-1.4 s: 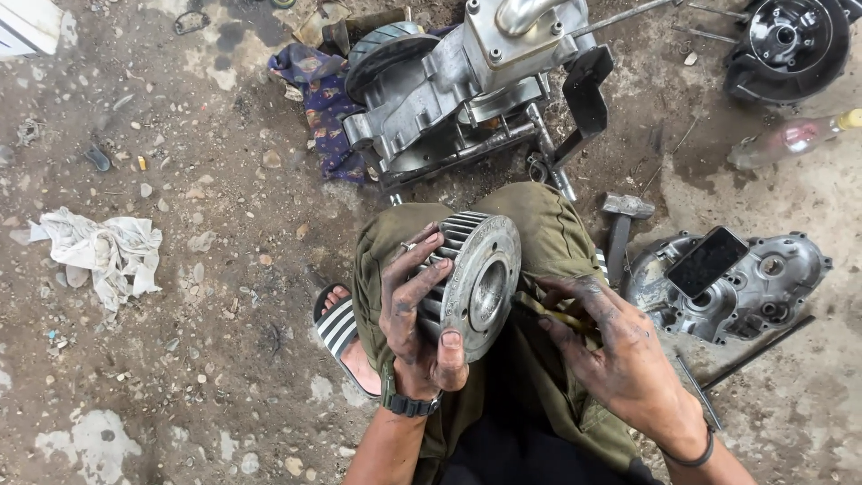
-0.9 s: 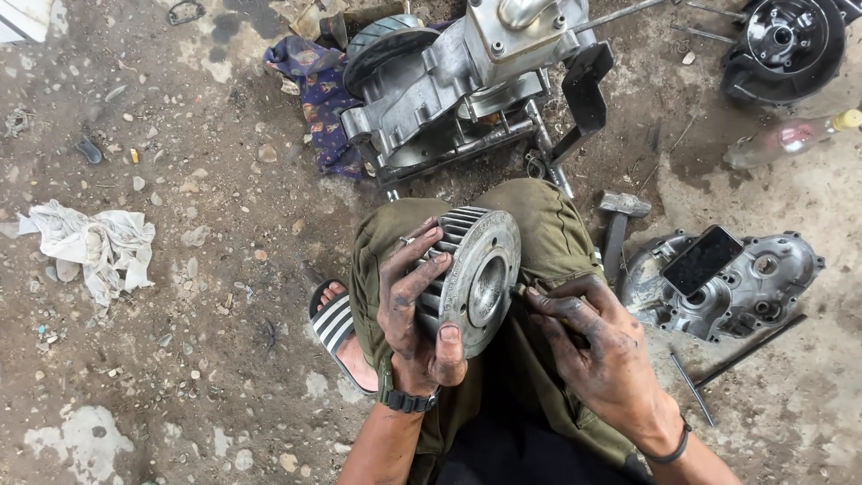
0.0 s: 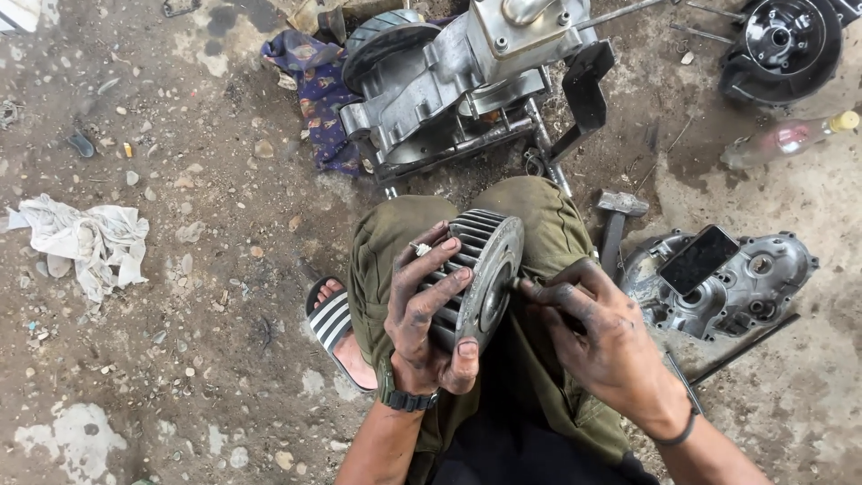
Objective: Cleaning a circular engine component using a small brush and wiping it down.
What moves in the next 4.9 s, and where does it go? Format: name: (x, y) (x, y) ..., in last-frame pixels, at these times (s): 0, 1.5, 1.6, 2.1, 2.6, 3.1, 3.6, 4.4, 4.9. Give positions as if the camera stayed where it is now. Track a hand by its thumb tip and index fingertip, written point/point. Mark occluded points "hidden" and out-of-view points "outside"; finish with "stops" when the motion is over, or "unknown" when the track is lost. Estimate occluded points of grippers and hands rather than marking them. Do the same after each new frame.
small yellow-handled brush: (555, 304) (568, 277) (548, 278) (542, 308) (543, 317) (537, 320) (532, 307) (549, 300) (536, 335)
left hand: (473, 335)/(473, 276) (464, 326)/(456, 262) (465, 325)/(456, 258) (464, 328)/(458, 262) (461, 326)/(457, 260) (447, 313)/(445, 250) (451, 321)/(446, 255) stops
right hand: (541, 320)/(523, 298) (545, 290)/(514, 279) (541, 287)/(515, 282) (531, 318)/(509, 303) (529, 320)/(514, 303) (526, 315)/(510, 300) (534, 318)/(517, 297) (532, 308)/(517, 288) (518, 327)/(505, 310)

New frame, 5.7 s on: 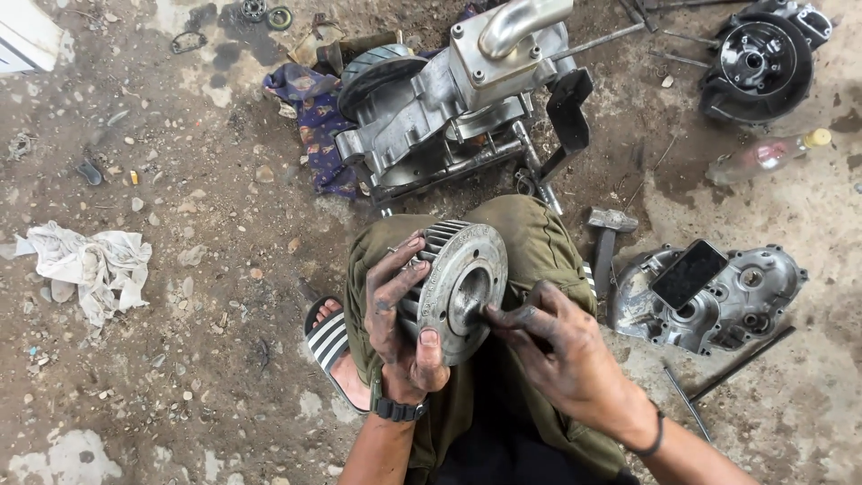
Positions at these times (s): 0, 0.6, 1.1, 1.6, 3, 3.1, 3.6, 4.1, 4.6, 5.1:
round finned metal cylinder head: (457, 292) (457, 294) (456, 295) (453, 293) (455, 286) (455, 282) (450, 246) (442, 251) (442, 267) (434, 276)
small yellow-handled brush: (521, 333) (525, 329) (528, 322) (530, 325) (501, 283) (499, 280) (539, 262) (534, 204) (527, 259) (540, 275)
left hand: (435, 328)/(431, 267) (435, 330)/(432, 268) (437, 332)/(431, 270) (438, 332)/(433, 272) (434, 316)/(429, 249) (430, 311)/(426, 246) (427, 218)/(433, 179) (451, 273)/(383, 202) (422, 236)/(423, 196) (420, 238)/(427, 211)
right hand: (506, 332)/(493, 314) (513, 337)/(494, 313) (517, 332)/(500, 315) (519, 333)/(504, 318) (502, 277)/(481, 275) (499, 278)/(479, 276) (516, 253)/(517, 231) (503, 201)/(500, 185) (509, 273)/(507, 259) (524, 286)/(516, 255)

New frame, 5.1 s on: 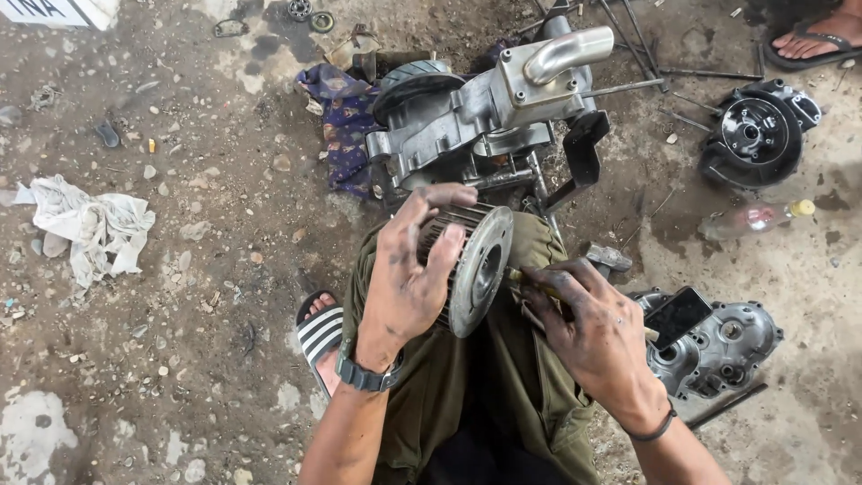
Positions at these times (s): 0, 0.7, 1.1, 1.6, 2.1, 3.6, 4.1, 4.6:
round finned metal cylinder head: (467, 269) (473, 280) (472, 279) (478, 280) (480, 279) (484, 282) (487, 280) (491, 281)
small yellow-handled brush: (552, 290) (548, 307) (559, 300) (542, 325) (572, 317) (570, 296) (569, 329) (533, 334)
left hand: (459, 232)/(469, 209) (471, 268)/(492, 236) (464, 258)/(486, 229) (467, 272)/(488, 242) (468, 280)/(488, 245) (467, 290)/(487, 252) (462, 285)/(481, 251) (469, 293)/(486, 258)
right hand: (536, 299)/(532, 269) (525, 309)/(516, 296) (530, 305)/(519, 294) (527, 322)/(514, 315) (529, 312)/(515, 295) (539, 297)/(521, 286) (528, 324)/(515, 306) (522, 335)/(510, 310)

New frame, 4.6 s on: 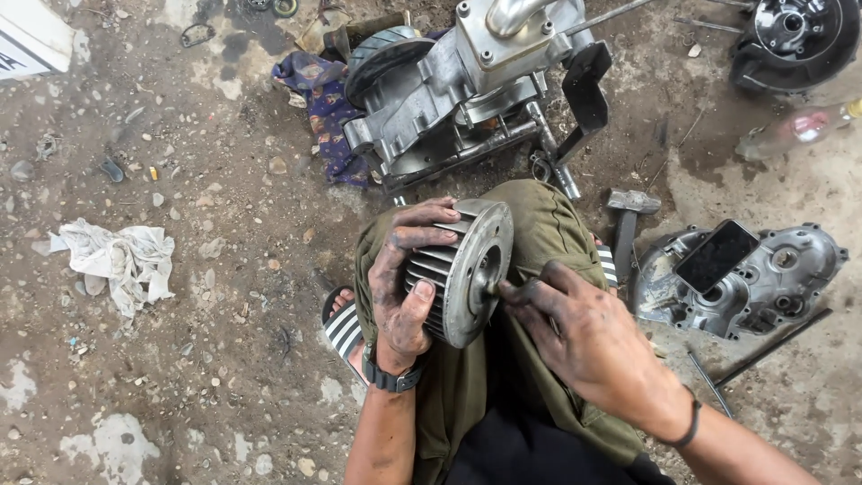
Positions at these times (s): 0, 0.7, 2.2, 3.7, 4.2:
small yellow-handled brush: (539, 307) (544, 300) (582, 258) (511, 300) (507, 281)
left hand: (435, 290)/(456, 244) (444, 294)/(462, 252) (444, 302)/(462, 253) (423, 290)/(444, 243) (422, 286)/(439, 234)
right hand: (527, 309)/(511, 284) (525, 310)/(518, 294) (539, 300)/(514, 291) (495, 310)/(494, 298) (483, 290)/(485, 273)

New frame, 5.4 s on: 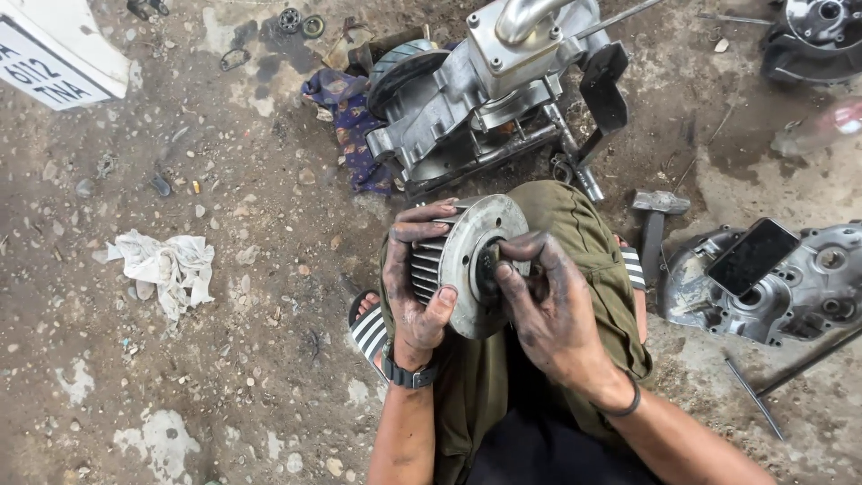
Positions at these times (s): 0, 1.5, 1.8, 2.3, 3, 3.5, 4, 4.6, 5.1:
left hand: (460, 294)/(450, 233) (458, 293)/(454, 233) (462, 297)/(456, 233) (510, 342)/(511, 254) (456, 290)/(445, 220) (443, 284)/(452, 212) stops
right hand: (500, 268)/(500, 256) (500, 286)/(508, 277) (504, 296)/(510, 290) (505, 295)/(503, 284) (485, 279)/(492, 275) (494, 270)/(498, 274) (492, 267)/(496, 268) (487, 275)/(487, 280) (485, 271)/(485, 276)

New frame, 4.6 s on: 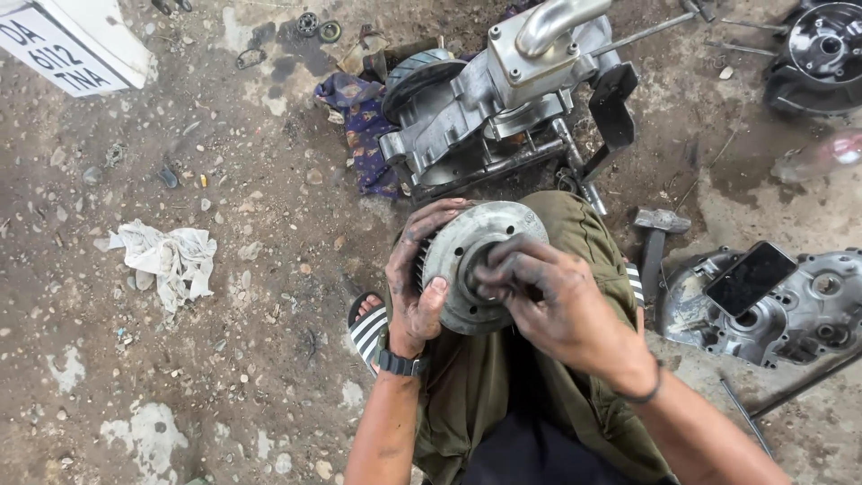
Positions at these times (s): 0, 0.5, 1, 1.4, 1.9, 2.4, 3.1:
small yellow-handled brush: (525, 288) (523, 289) (523, 288) (531, 269) (566, 284) (561, 288) (553, 280)
right hand: (492, 277)/(492, 282) (490, 273)/(490, 278) (481, 268)/(488, 272) (489, 272)/(495, 278) (508, 289)/(502, 290) (497, 292)/(498, 292) (497, 280)/(496, 280)

